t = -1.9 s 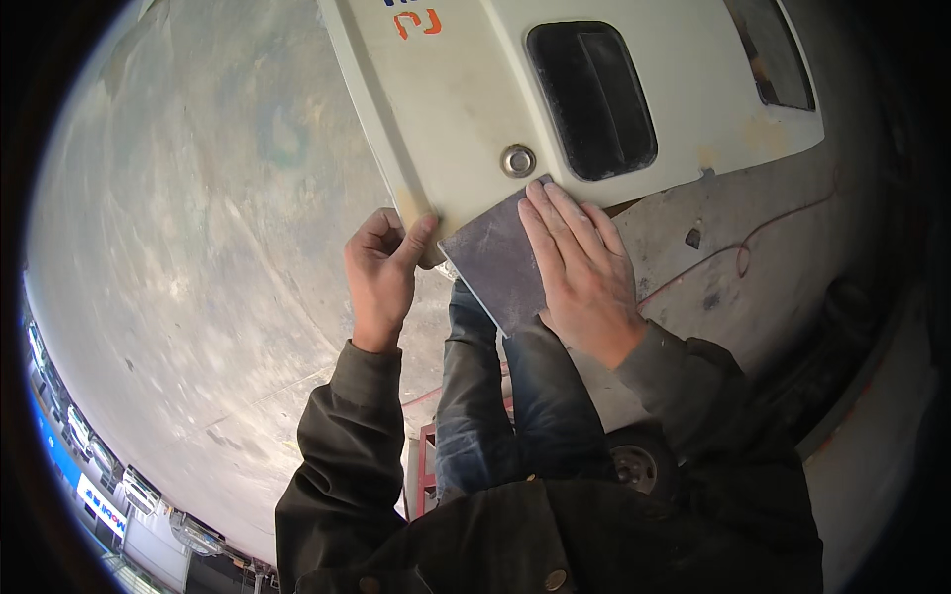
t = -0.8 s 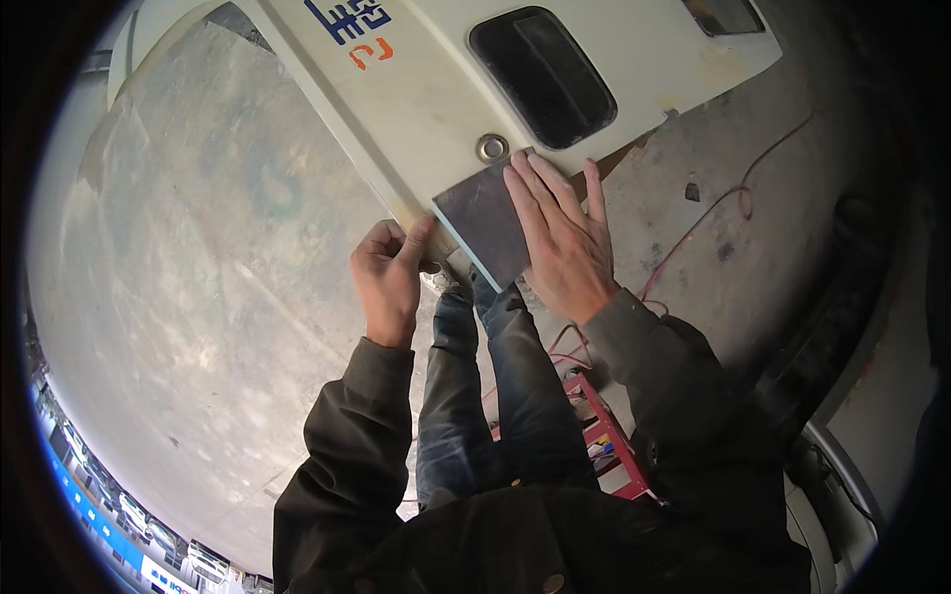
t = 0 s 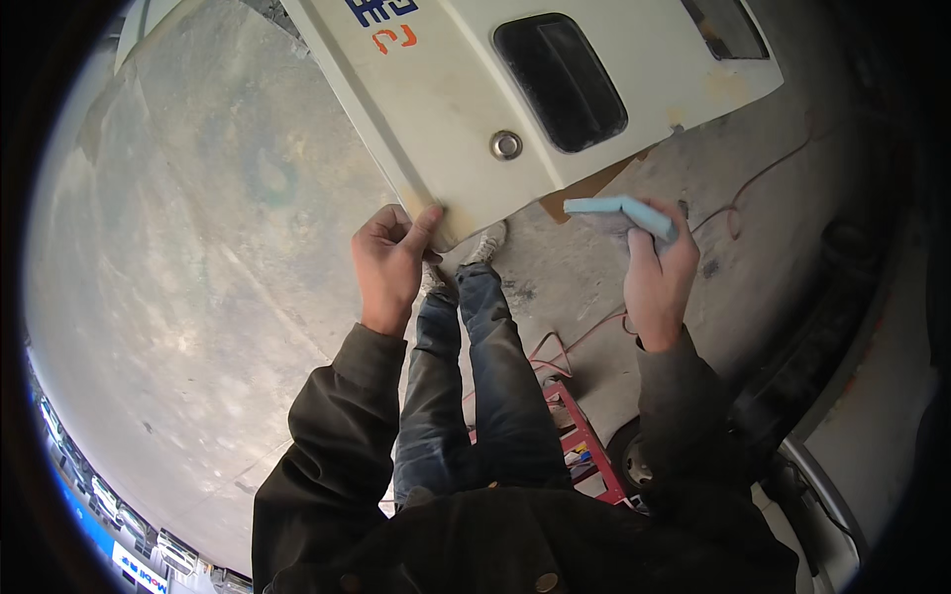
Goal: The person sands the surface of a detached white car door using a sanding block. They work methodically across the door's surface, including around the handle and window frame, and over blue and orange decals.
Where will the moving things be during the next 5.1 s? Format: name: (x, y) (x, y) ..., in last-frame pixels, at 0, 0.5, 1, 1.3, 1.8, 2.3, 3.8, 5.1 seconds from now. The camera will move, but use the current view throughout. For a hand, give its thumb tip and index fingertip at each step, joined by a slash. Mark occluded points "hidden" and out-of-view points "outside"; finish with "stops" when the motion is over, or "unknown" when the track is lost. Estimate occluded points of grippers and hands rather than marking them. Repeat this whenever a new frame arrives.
blue and gray sanding sponge: (620, 215) (559, 153) (566, 145) (556, 92) (496, 113) (514, 107) (467, 201) (552, 206)
left hand: (433, 205)/(416, 241) (443, 204)/(429, 240) (452, 207)/(432, 244) (455, 203)/(438, 239) (447, 210)/(438, 244) (447, 213)/(441, 240) (445, 208)/(427, 241) (447, 207)/(430, 242)
right hand: (627, 219)/(629, 197) (544, 154)/(563, 154) (544, 142)/(566, 145) (533, 114)/(560, 94) (501, 127)/(499, 98) (516, 125)/(517, 104) (454, 228)/(484, 160) (563, 236)/(558, 181)

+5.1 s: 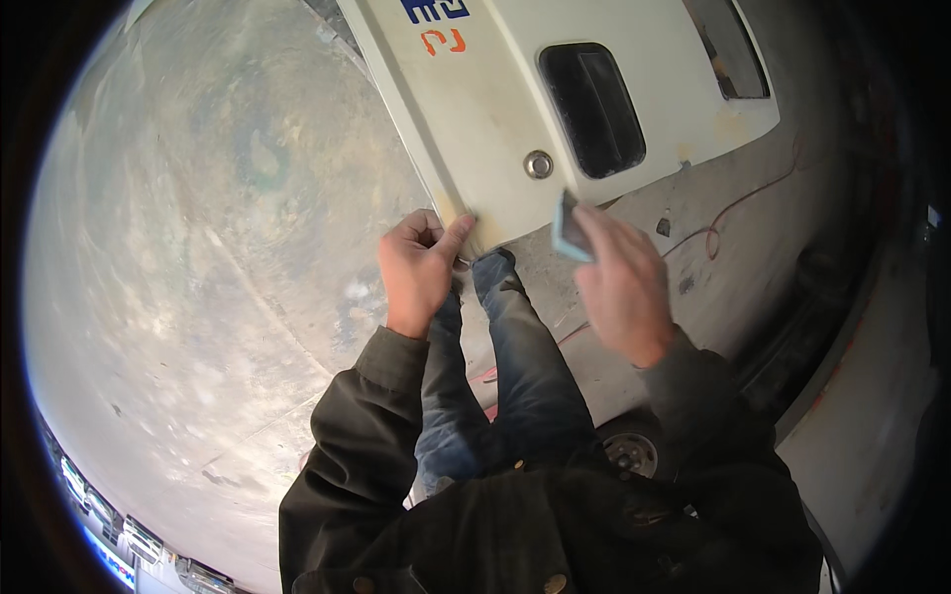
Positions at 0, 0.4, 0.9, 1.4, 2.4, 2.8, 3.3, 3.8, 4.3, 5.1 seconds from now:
blue and gray sanding sponge: (574, 229) (549, 82) (512, 86) (486, 175) (412, 179) (328, 4) (334, 29) outside (384, 128) (365, 90)
left hand: (467, 216)/(446, 250) (468, 218)/(450, 249) (472, 220)/(455, 254) (468, 229)/(454, 259) (473, 245)/(454, 220) (490, 257)/(476, 264) (494, 260)/(474, 276) (492, 263)/(474, 278) (464, 249)/(459, 235) (457, 264)/(453, 256)
right hand: (581, 257)/(583, 206) (561, 75)/(547, 51) (518, 115)/(477, 89) (496, 216)/(469, 147) (383, 215)/(420, 133) (295, 27)/outside (305, 61)/outside outside (350, 166)/(387, 91) (323, 117)/(372, 48)

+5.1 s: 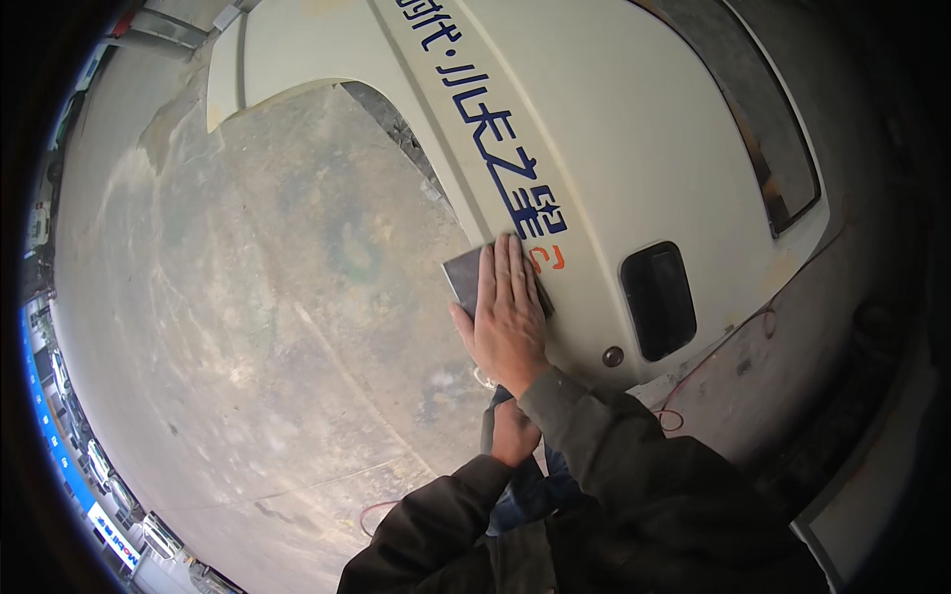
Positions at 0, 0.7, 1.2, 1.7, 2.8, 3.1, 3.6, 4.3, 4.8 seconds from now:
blue and gray sanding sponge: (487, 282) (452, 193) (403, 83) (461, 233) (379, 20) (404, 90) (523, 339) (576, 371) (619, 218)
left hand: (551, 407)/(548, 399) (565, 408)/(552, 419) (572, 412)/(556, 425) (564, 400)/(556, 414) (571, 409)/(567, 414) (569, 407)/(555, 415) (553, 392)/(549, 383) (561, 401)/(557, 400) (562, 406)/(556, 406)
right hand: (452, 299)/(491, 241) (424, 217)/(460, 157) (376, 99)/(410, 53) (437, 259)/(466, 198) (356, 36)/outside (381, 112)/(413, 64) (498, 357)/(526, 303) (584, 395)/(569, 357) (616, 243)/(588, 222)

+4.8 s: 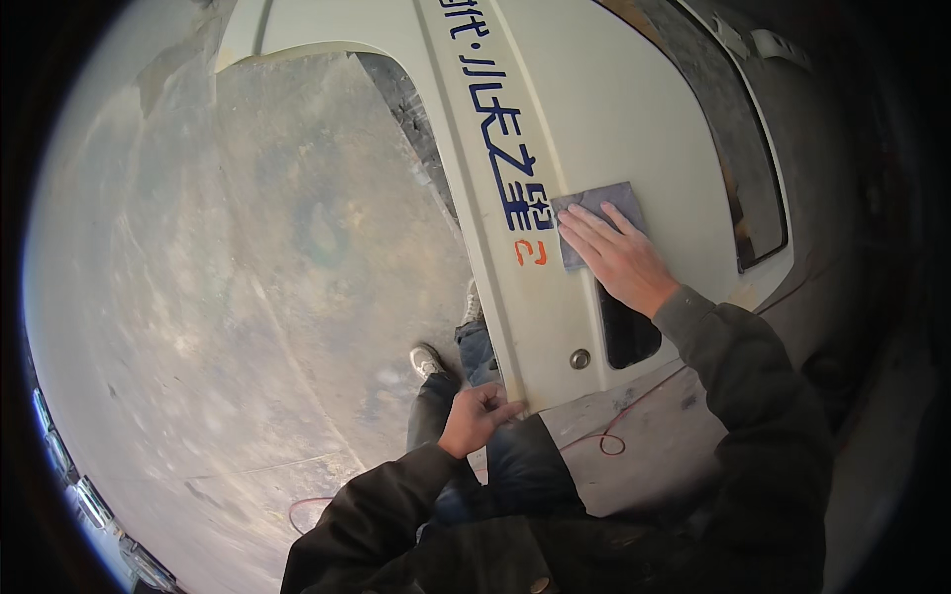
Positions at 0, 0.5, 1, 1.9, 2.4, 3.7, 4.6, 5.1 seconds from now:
blue and gray sanding sponge: (597, 226) (604, 218) (570, 110) outside outside (549, 313) (596, 273) (552, 258)
left hand: (516, 407)/(510, 407) (529, 396)/(512, 402) (535, 407)/(513, 409) (536, 417)/(523, 417) (534, 419)/(516, 419) (529, 392)/(515, 389) (530, 400)/(519, 393) (532, 404)/(515, 402)
right hand: (591, 249)/(568, 225) (594, 247)/(570, 220) (565, 135)/(537, 111) (516, 6)/outside (518, 8)/outside (527, 326)/(522, 283) (591, 288)/(566, 254) (568, 275)/(539, 235)

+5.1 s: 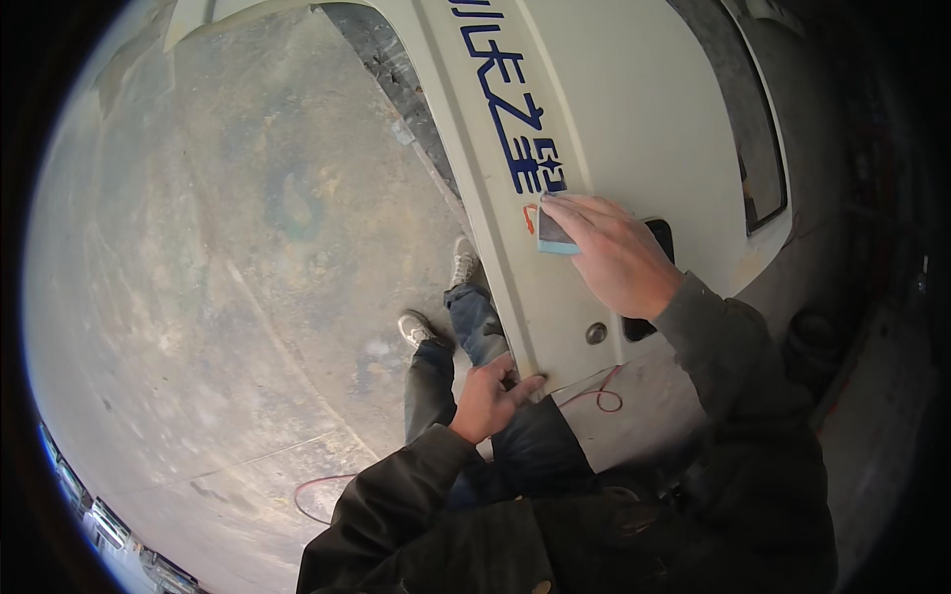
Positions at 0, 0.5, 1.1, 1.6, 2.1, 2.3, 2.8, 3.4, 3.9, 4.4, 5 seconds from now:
blue and gray sanding sponge: (563, 226) (589, 267) (549, 270) (567, 239) (566, 163) (530, 156) (602, 157) (587, 127) (563, 135) (528, 110) (559, 135)
left hand: (541, 381)/(522, 379) (541, 381)/(525, 375) (539, 382)/(525, 373) (540, 383)/(525, 374) (537, 390)/(527, 379) (538, 392)/(528, 385) (510, 352)/(493, 348) (503, 271)/(500, 263) (481, 279)/(471, 266) (502, 285)/(491, 283) (502, 288)/(486, 289)
right hand: (581, 244)/(548, 199) (598, 280)/(570, 237) (561, 292)/(541, 237) (585, 263)/(563, 213) (585, 186)/(557, 143) (555, 176)/(518, 135) (615, 188)/(589, 155) (583, 133)/(591, 123) (546, 143)/(565, 126) (516, 128)/(534, 112) (545, 141)/(558, 124)

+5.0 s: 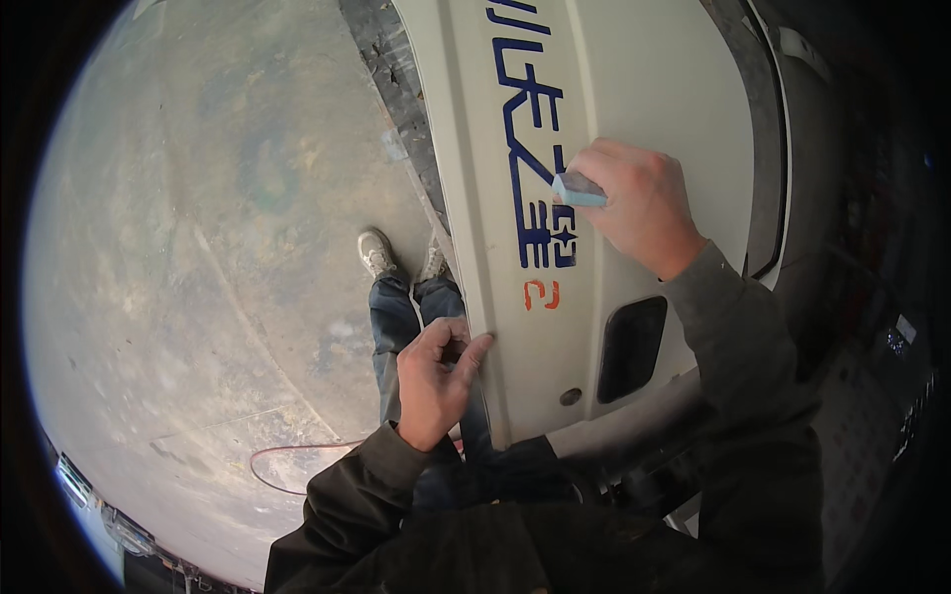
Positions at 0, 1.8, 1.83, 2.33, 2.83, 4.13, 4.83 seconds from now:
blue and gray sanding sponge: (580, 190) (573, 213) (572, 221) (578, 265) (568, 231) (615, 173) (609, 169)
left hand: (485, 342)/(468, 339) (487, 341)/(471, 337) (486, 341)/(470, 337) (485, 342)/(468, 340) (486, 340)/(469, 338) (547, 337)/(556, 255) (547, 336)/(563, 254)
right hand: (562, 193)/(582, 177) (559, 223)/(573, 209) (560, 222)/(575, 208) (561, 262)/(578, 247) (550, 244)/(569, 232) (584, 184)/(607, 169) (582, 181)/(608, 162)

